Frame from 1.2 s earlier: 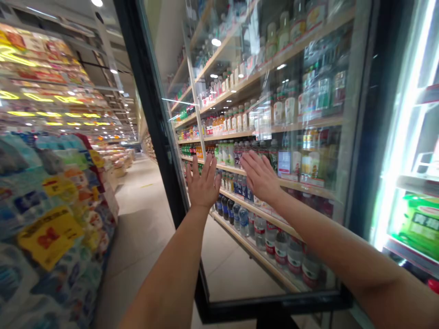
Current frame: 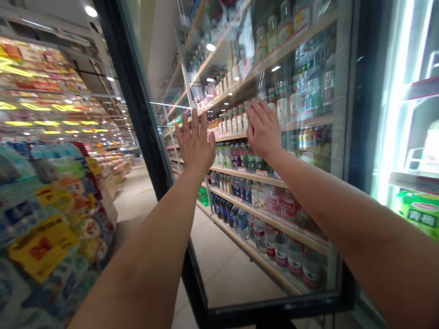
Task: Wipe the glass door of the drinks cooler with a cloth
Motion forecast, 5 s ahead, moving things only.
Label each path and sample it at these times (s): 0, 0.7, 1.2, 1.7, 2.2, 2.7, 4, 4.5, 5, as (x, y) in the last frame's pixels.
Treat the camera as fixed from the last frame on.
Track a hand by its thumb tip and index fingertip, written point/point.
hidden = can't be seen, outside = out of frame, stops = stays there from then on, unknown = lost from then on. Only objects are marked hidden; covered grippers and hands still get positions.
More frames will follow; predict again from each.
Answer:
small pale patterned cloth: (259, 122) (254, 125) (253, 132) (251, 134) (251, 133) (256, 130) (255, 130) (255, 129) (262, 117)
right hand: (251, 127)/(243, 107) (244, 130)/(234, 110) (244, 133)/(234, 123) (243, 137)/(231, 126) (243, 137)/(233, 122) (246, 132)/(238, 114) (245, 132)/(240, 116) (245, 133)/(240, 115) (261, 123)/(263, 100)

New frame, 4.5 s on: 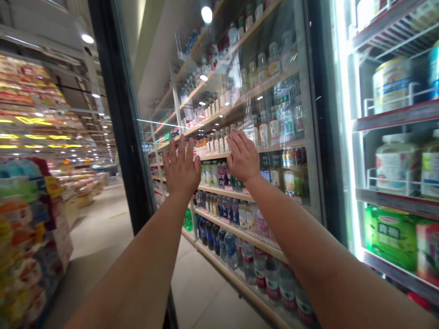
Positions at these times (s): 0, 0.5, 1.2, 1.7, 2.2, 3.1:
small pale patterned cloth: (240, 151) (245, 140) (239, 152) (232, 157) (232, 160) (237, 155)
right hand: (230, 154)/(225, 138) (245, 146)/(246, 126) (230, 158)/(222, 140) (226, 163)/(216, 148) (225, 168)/(215, 153) (228, 164)/(219, 147)

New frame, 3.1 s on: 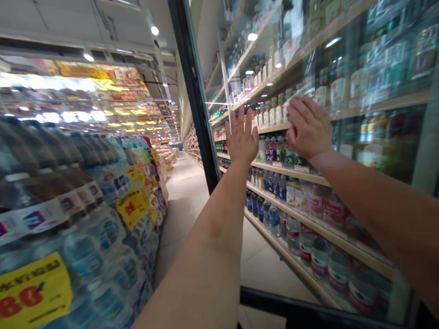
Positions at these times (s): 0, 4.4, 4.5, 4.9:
small pale patterned cloth: (302, 119) (296, 135) (286, 137) (284, 139)
right hand: (288, 130)/(280, 110) (285, 138)/(278, 122) (280, 145)/(268, 131) (280, 149)/(265, 137)

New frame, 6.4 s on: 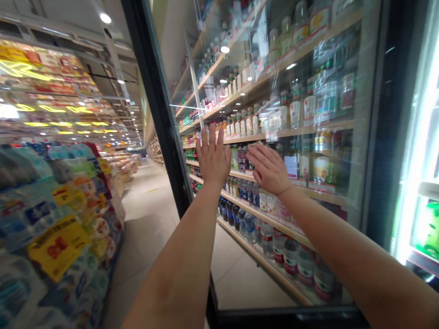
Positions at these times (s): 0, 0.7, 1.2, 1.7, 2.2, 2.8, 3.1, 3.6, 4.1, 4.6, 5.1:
small pale patterned cloth: (263, 162) (265, 166) (247, 154) (242, 153) (243, 154) (222, 139) (228, 148) (233, 149) (227, 140) (227, 128) (247, 153)
left hand: (227, 147)/(223, 129) (228, 147)/(223, 128) (232, 152)/(228, 132) (229, 151)/(229, 134) (251, 157)/(254, 150) (240, 144)/(238, 121) (242, 152)/(241, 133) (249, 155)/(253, 135) (246, 143)/(241, 118) (247, 134)/(244, 111) (264, 161)/(266, 139)
right hand: (256, 168)/(245, 153) (258, 169)/(246, 155) (245, 161)/(242, 137) (263, 140)/(258, 119) (276, 136)/(275, 116) (278, 136)/(275, 116) (273, 141)/(275, 117) stops

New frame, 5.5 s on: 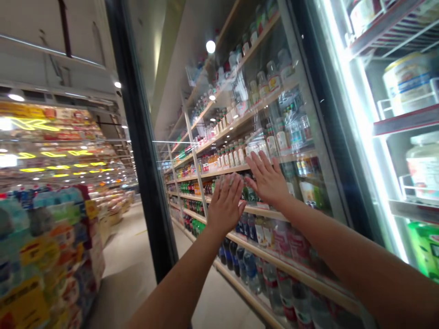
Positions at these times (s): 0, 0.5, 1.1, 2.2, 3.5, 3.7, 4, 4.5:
small pale patterned cloth: (228, 195) (229, 207) (227, 238) (230, 192) (236, 203) (235, 200) (242, 165) (239, 174)
left hand: (246, 201)/(242, 180) (249, 212)/(243, 192) (245, 246)/(242, 225) (242, 193)/(233, 175) (212, 195)/(209, 176) (212, 195)/(209, 177) (214, 195)/(210, 177) (213, 195)/(212, 175)
right hand: (247, 178)/(246, 157) (247, 179)/(247, 158) (249, 180)/(249, 159) (247, 203)/(239, 178) (229, 205)/(227, 183) (230, 205)/(227, 184) (235, 165)/(234, 147) (232, 180)/(228, 161)

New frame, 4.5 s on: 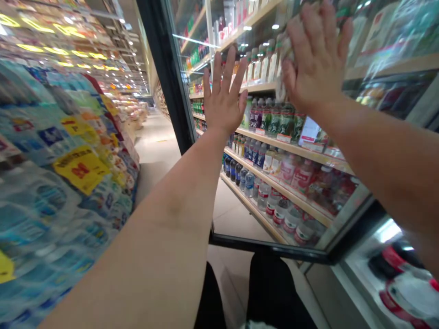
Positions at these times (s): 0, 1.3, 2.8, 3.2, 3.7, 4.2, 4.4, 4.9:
small pale patterned cloth: (296, 60) (343, 49) (313, 79) (308, 90) (284, 91) (283, 68) (292, 72) (341, 61)
left hand: (243, 94)/(248, 58) (248, 95)/(242, 58) (249, 91)/(243, 57) stops
right hand: (282, 69)/(287, 28) (338, 51)/(351, 8) (307, 92)/(302, 60) (301, 100)/(293, 72) (277, 98)/(269, 62) (277, 76)/(274, 33) (280, 82)/(279, 40) (334, 61)/(350, 12)

